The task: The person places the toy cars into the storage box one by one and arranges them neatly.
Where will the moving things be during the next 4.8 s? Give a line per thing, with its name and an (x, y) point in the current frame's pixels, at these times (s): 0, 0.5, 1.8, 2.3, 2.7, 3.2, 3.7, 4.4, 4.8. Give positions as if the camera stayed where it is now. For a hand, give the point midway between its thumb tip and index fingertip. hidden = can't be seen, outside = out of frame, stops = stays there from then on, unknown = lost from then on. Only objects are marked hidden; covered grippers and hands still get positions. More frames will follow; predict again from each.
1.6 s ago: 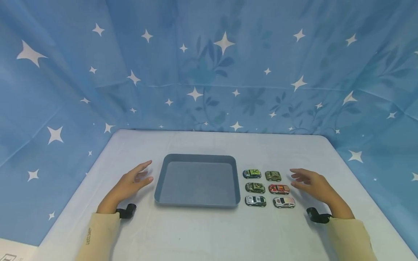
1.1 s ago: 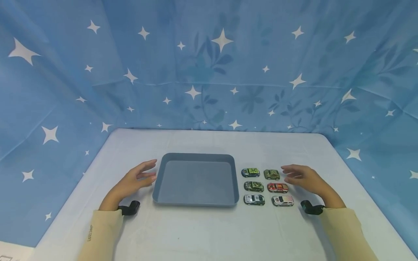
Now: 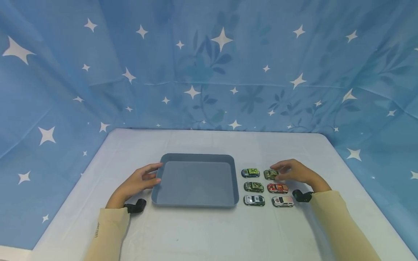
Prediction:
small green camouflage toy car: (271, 174) (272, 174) (267, 171) (261, 170) (254, 170) (246, 169) (237, 167) (222, 166) (217, 166)
right hand: (277, 175) (276, 176) (272, 173) (266, 172) (259, 172) (251, 169) (241, 168) (226, 168) (221, 167)

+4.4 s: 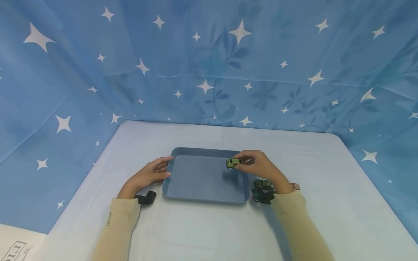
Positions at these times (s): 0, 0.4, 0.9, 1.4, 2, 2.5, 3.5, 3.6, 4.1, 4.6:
small green camouflage toy car: (234, 163) (228, 162) (222, 161) (215, 161) (206, 162) (202, 161) (194, 160) (193, 160) (189, 160) (188, 161)
right hand: (238, 165) (232, 164) (227, 162) (219, 162) (210, 163) (205, 161) (197, 160) (196, 160) (192, 160) (190, 161)

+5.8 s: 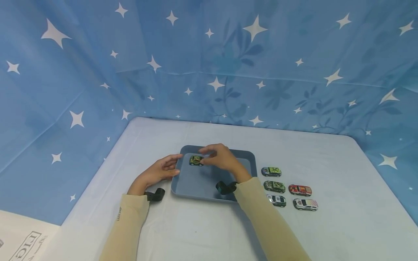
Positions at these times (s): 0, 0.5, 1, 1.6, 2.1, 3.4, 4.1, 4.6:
right hand: (203, 158) (208, 161) (215, 163) (226, 163) (238, 168) (298, 181) (307, 187) (304, 190)

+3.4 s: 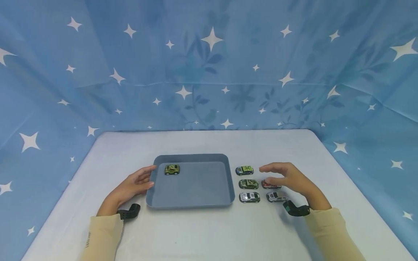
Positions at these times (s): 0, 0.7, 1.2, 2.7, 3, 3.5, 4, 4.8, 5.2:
red toy car: (271, 184) (271, 184) (272, 183) (269, 177) (266, 176) (260, 175) (247, 173) (230, 174) (221, 175)
right hand: (266, 176) (275, 180) (274, 184) (273, 179) (270, 178) (263, 176) (251, 175) (233, 175) (224, 176)

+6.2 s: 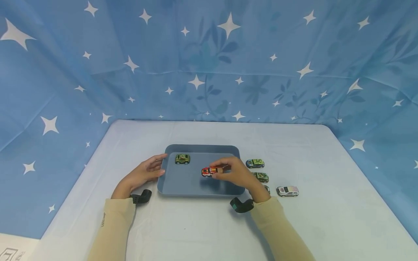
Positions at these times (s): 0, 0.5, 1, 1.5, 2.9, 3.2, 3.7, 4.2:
red toy car: (211, 172) (207, 171) (201, 171) (195, 170) (185, 171) stops
right hand: (214, 173) (209, 172) (203, 172) (198, 172) (186, 171) stops

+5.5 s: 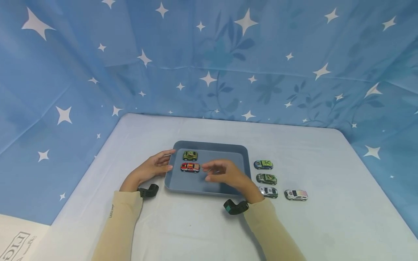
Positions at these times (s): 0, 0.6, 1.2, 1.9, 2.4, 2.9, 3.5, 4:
right hand: (207, 173) (218, 174) (228, 175) (242, 176) (248, 176) (256, 177) (264, 178) (271, 179)

